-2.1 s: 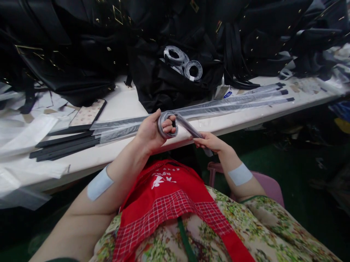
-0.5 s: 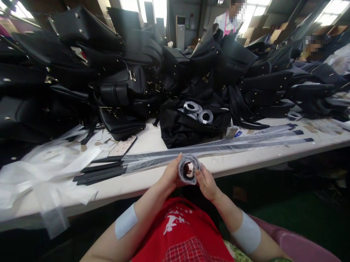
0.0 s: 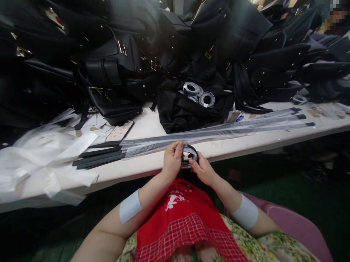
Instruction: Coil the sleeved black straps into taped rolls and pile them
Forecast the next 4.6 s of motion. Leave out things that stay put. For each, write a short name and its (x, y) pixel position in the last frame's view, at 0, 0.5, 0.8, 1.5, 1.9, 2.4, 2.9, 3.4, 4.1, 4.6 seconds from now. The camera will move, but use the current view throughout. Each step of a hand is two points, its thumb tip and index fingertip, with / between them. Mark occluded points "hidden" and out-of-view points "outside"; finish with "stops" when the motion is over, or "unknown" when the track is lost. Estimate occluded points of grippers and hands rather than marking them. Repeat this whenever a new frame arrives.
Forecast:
black strap in clear sleeve: (189, 155) (191, 189) (183, 193) (170, 198) (168, 191) (163, 194) (157, 197) (151, 199) (168, 193) (174, 197)
small white paper strip: hidden hidden hidden hidden hidden hidden hidden (118, 146) (153, 166) (175, 178)
left hand: (182, 144)/(185, 146) (193, 179)/(195, 174) (178, 169)/(186, 179) (170, 180)/(176, 183) (163, 186)/(171, 185) unknown
right hand: (189, 160)/(189, 158) (194, 191)/(188, 186) (188, 191)/(184, 190) (171, 184)/(177, 195) (135, 144)/(139, 146) (98, 135)/(102, 130) (102, 132)/(103, 132) (129, 147)/(134, 146) (172, 184)/(173, 184) (173, 168)/(175, 176)

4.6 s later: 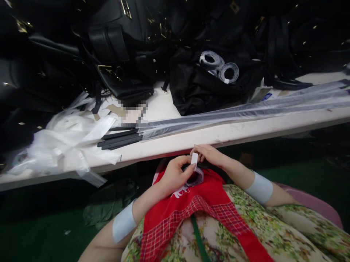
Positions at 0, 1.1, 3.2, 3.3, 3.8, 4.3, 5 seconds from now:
black strap in clear sleeve: (194, 176) (197, 177) (219, 155) (214, 152) (207, 143) (207, 144) (203, 144)
small white paper strip: (194, 159) (195, 167) (214, 158) (212, 155) (206, 148) stops
left hand: (195, 165)/(197, 167) (193, 162)/(193, 159) (218, 156)/(215, 157) (217, 156)/(213, 155) (207, 152)/(206, 147) (206, 152)/(206, 146) (207, 149)/(207, 146)
right hand: (191, 150)/(193, 158) (193, 163)/(196, 163) (268, 90)/(268, 98) (262, 97)/(262, 104) (210, 150)/(212, 153) (209, 151)/(212, 157) (205, 151)/(201, 151)

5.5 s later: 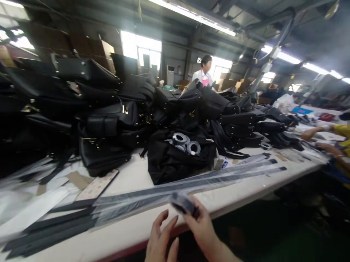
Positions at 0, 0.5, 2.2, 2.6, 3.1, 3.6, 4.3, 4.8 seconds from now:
black strap in clear sleeve: (184, 205) hidden (176, 138) stops
black strap in clear sleeve: hidden hidden outside (180, 243) (168, 210) (195, 227) (180, 242) (197, 236)

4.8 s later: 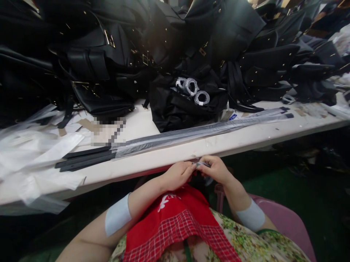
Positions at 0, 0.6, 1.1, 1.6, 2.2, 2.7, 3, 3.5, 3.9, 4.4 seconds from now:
black strap in clear sleeve: (197, 167) (190, 180) (192, 163) (184, 153) (186, 155) (199, 156) (184, 149) (195, 152) (197, 158) (183, 154)
left hand: (197, 163)/(193, 177) (197, 169)/(190, 186) (191, 151)/(197, 160) (183, 144)/(183, 146) (184, 140)/(192, 149) (191, 153)/(195, 171) (177, 133)/(189, 145) (195, 156)/(187, 157) (195, 156)/(185, 169) (179, 136)/(186, 152)
right hand: (195, 168)/(199, 171) (194, 177)/(192, 183) (190, 176)/(188, 163) (192, 177)/(188, 181) (182, 177)/(178, 179) (205, 157)/(204, 150) (187, 173)/(184, 175) (205, 149)/(207, 158) (205, 153)/(204, 159) (196, 158)/(190, 164)

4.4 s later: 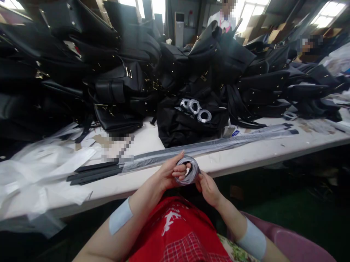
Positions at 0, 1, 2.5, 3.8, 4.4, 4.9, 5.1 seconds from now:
black strap in clear sleeve: (187, 170) (180, 176) hidden (156, 212) (157, 215) (156, 218) (157, 221)
small white paper strip: hidden hidden hidden (166, 208) (163, 202) (160, 197) (158, 203)
left hand: (184, 152)/(191, 167) (171, 169)/(175, 170) (129, 207)/(138, 208) (150, 193)/(158, 196) (155, 198)/(158, 201) (160, 204)/(155, 209) (158, 207)/(154, 215)
right hand: (200, 174)/(194, 181) (184, 179)/(182, 175) (99, 144)/(102, 147) (175, 207)/(176, 209) (161, 201)/(164, 202) (156, 199)/(160, 200) (160, 188)/(164, 200)

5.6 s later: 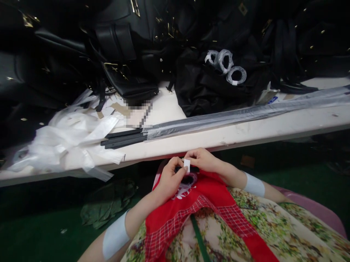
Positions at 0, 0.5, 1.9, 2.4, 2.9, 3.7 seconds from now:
black strap in clear sleeve: (188, 179) (190, 179) (195, 153) (204, 157) (212, 161) (208, 156)
small white paper strip: (187, 165) (189, 164) (193, 155) (202, 160) (210, 164) (208, 158)
left hand: (186, 168)/(182, 171) (189, 167)/(187, 167) (198, 157)/(197, 150) unknown
right hand: (184, 162)/(184, 165) (188, 166)/(188, 166) (230, 129)/(224, 123) (272, 80)/(269, 85) (268, 101)/(263, 108) (210, 160)/(212, 168)

